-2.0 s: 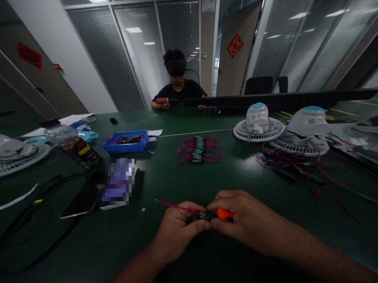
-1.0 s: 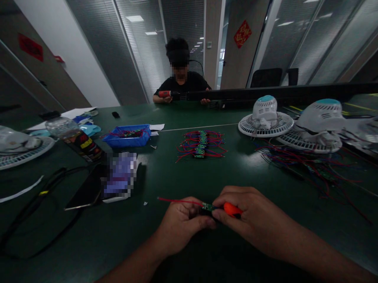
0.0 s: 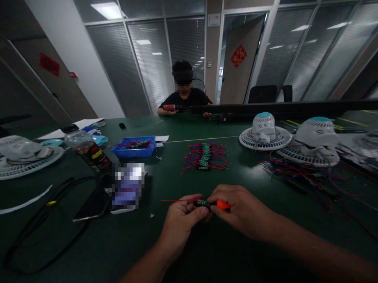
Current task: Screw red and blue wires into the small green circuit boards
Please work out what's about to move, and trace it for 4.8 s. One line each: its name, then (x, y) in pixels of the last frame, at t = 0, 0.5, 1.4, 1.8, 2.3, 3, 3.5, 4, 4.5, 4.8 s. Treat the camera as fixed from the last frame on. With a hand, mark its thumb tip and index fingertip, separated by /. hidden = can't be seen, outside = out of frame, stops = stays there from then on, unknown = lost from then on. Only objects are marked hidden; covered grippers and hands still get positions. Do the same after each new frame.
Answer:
orange and black screwdriver: (224, 205) (206, 172) (295, 183) (219, 222) (284, 209) (280, 215) (278, 214) (248, 195) (236, 186) (235, 187)
small green circuit board with wires: (203, 203) (200, 168) (203, 169) stops
small green circuit board with wires: hidden hidden hidden (202, 208) (207, 218) (213, 228) (212, 227) (214, 225) (211, 220) (212, 221)
left hand: (210, 207)/(203, 198) (204, 200)/(200, 205) (212, 210)/(209, 212) (216, 217)/(216, 219) (216, 222)/(211, 216) (221, 235)/(221, 224) (219, 233)/(220, 223) (221, 230)/(222, 226) (219, 225)/(220, 223) (220, 226)/(221, 224)
right hand: (214, 206)/(209, 206) (206, 177)/(205, 169) (292, 188)/(291, 183) (218, 222)/(210, 217) (285, 178)/(270, 196) (259, 200)/(274, 205) (258, 200)/(273, 205) (233, 178)/(246, 191) (229, 177)/(224, 169) (222, 175)/(227, 180)

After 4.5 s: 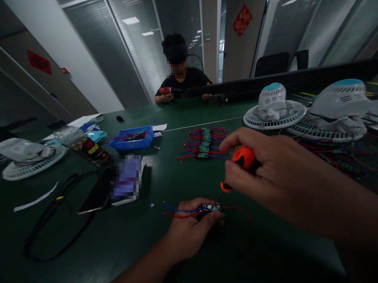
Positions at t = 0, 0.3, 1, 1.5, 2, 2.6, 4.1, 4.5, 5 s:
right hand: (226, 163)/(220, 154) (215, 161)/(225, 167) (223, 160)/(223, 147) (219, 156)/(223, 159) (226, 163)/(221, 153) (219, 157)/(220, 156) (227, 161)/(224, 160) (216, 159)/(223, 163) (225, 165)/(222, 159)

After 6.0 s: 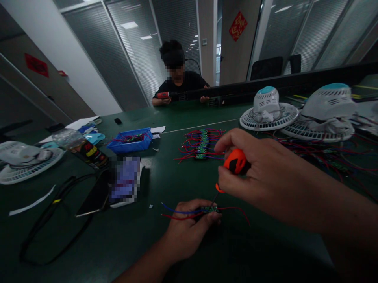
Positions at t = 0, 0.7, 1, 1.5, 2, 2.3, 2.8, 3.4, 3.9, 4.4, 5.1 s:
orange and black screwdriver: (228, 174) (229, 174) (230, 175) (226, 173) (226, 174) (227, 173) (269, 155) (241, 213) (240, 223) (240, 227) (241, 222)
left hand: (218, 214)/(219, 211) (218, 213)/(219, 211) (218, 214)/(219, 212) (218, 215)/(219, 211) (218, 214)/(219, 212) (217, 214)/(219, 213) (216, 217)/(215, 210) (216, 220)/(216, 219) (219, 219)/(218, 221) (222, 221)/(221, 222) (224, 220)/(221, 225)
right hand: (218, 167)/(218, 155) (216, 165)/(216, 154) (221, 170)/(217, 157) (208, 157)/(218, 161) (216, 165)/(211, 151) (221, 173)/(214, 157) (225, 163)/(229, 170) (222, 217)/(215, 220) (226, 220)/(226, 227) (227, 222)/(228, 232) (226, 220)/(230, 232)

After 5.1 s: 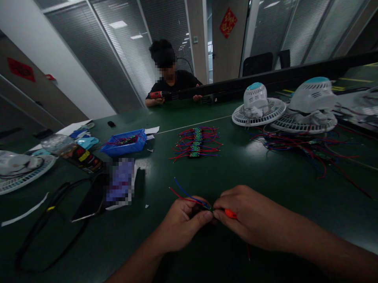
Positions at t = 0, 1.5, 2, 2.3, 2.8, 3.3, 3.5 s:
orange and black screwdriver: (231, 214) (235, 195) (218, 200) (216, 200) (214, 189) (214, 198) (219, 192)
small green circuit board with wires: (208, 207) (223, 213) stops
left hand: (215, 214)/(213, 218) (217, 216)/(220, 213) stops
right hand: (217, 213)/(221, 225) (254, 146)/(261, 176) (232, 155)/(234, 183) (229, 157)/(231, 184) (196, 186)/(232, 190) (198, 187)/(229, 194) (206, 187)/(224, 190)

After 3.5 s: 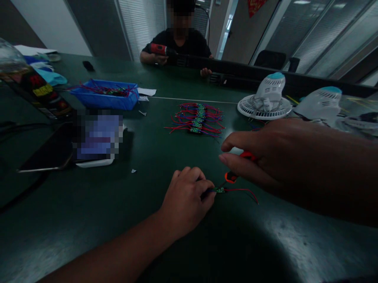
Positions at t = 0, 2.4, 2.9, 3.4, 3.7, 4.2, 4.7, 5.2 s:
orange and black screwdriver: (237, 167) (240, 168) (239, 169) (270, 158) (239, 161) (236, 168) (234, 172) (236, 164)
small green circuit board with wires: (219, 190) (219, 190) (219, 191) (212, 182) (206, 162) (218, 174) (220, 177) (222, 167)
left hand: (212, 193)/(214, 191) (211, 193)/(213, 192) (213, 194)/(214, 189) (207, 185)/(210, 182) (207, 167)/(202, 166) (220, 181)/(220, 181) (224, 182)/(222, 183) (222, 171)/(222, 171)
right hand: (226, 159)/(241, 167) (229, 164)/(230, 161) (224, 164)/(228, 163) (256, 137)/(245, 143) (226, 174)/(214, 158) (225, 180)/(217, 174) (228, 181)/(222, 181) (228, 177)/(223, 171)

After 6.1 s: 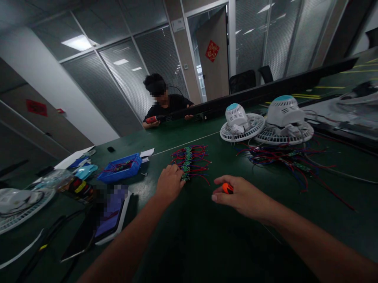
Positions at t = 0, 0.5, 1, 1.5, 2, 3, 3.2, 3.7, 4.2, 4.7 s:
orange and black screwdriver: (228, 189) (224, 209) (283, 177) (342, 145) (260, 171) (174, 204) (179, 201) (181, 203) (185, 198) (181, 207)
small green circuit board with wires: hidden hidden hidden hidden (244, 182) (202, 227) stops
left hand: (183, 181)/(184, 178) (191, 204)/(190, 209) (193, 203)/(192, 206) (192, 204)/(192, 206) (192, 202)/(190, 199) (198, 233)/(199, 228) stops
right hand: (212, 198)/(211, 185) (218, 214)/(224, 215) unknown

